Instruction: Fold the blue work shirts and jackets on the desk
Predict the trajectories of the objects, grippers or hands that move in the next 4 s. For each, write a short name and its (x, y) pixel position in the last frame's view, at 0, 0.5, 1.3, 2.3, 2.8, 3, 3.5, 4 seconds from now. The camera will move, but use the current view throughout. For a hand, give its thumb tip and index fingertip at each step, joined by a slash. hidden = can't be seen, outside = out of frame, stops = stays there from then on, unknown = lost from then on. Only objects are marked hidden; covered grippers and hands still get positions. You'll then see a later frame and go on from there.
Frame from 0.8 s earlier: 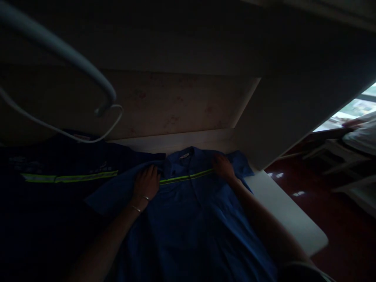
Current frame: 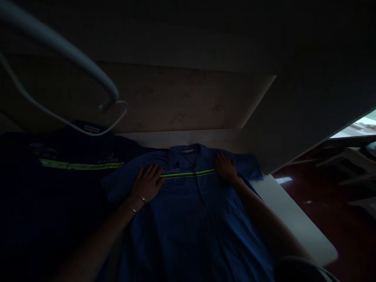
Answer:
lighter blue work shirt: (197, 213) (200, 219) (205, 219) (208, 218) (204, 214) (203, 214) (207, 214) (204, 214)
left hand: (164, 181)/(163, 171) (120, 180)/(112, 172) (109, 168)/(113, 168) (167, 176)/(162, 166) (167, 178)/(163, 168) stops
right hand: (216, 161)/(216, 155) (174, 171)/(173, 163) (138, 201)/(139, 186) unknown

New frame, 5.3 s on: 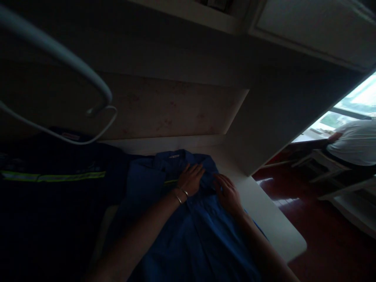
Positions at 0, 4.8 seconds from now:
lighter blue work shirt: (194, 218) (185, 176)
left hand: (199, 179)/(205, 171) (151, 164)/(150, 163)
right hand: (214, 184)/(210, 176) (216, 154)/(218, 153)

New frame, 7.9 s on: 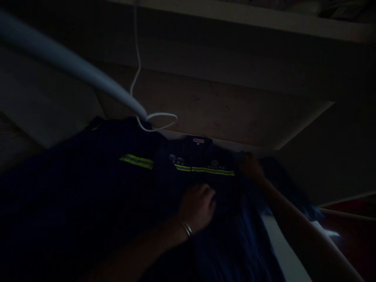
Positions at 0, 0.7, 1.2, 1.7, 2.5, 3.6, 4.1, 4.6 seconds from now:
navy shirt with thin reflective stripe: (211, 211) (187, 204) (189, 203) (193, 198) (191, 198) (188, 198) (190, 199) (191, 198)
left hand: (215, 205)/(216, 196) (130, 151)/(128, 149) (159, 158)/(160, 152) unknown
right hand: (238, 160)/(241, 152) (213, 178)/(213, 171) (213, 176)/(213, 170) (237, 168)/(238, 163) (238, 174)/(238, 170) (238, 173)/(238, 167) stops

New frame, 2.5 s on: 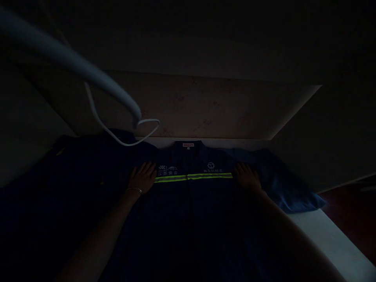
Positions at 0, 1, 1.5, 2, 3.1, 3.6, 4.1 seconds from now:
left hand: (156, 172)/(155, 164) (117, 174)/(113, 173) (117, 184)/(117, 183) (126, 174)/(124, 169) (171, 179)/(167, 169) stops
right hand: (237, 172)/(235, 167) (237, 171)/(236, 164) (237, 170)/(236, 164) (236, 169)/(237, 164) (246, 166)/(246, 161) unknown

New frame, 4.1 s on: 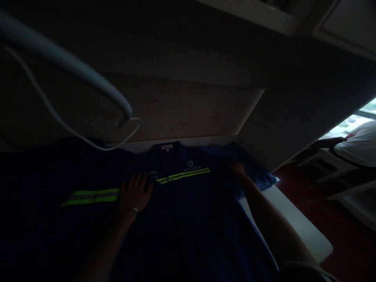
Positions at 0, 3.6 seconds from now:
navy shirt with thin reflective stripe: (179, 218) (172, 182)
left hand: (151, 184)/(146, 175) (111, 184)/(111, 183)

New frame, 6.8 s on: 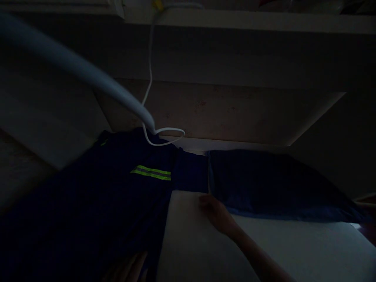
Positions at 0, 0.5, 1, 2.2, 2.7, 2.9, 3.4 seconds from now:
navy jacket with wide reflective stripe: (106, 211) (113, 203) (111, 206) (112, 208) (133, 210) (143, 210) (161, 211)
right hand: (203, 207)/(199, 202) (176, 163)/(177, 163) (194, 161)/(198, 157) (212, 158)/(212, 160) unknown

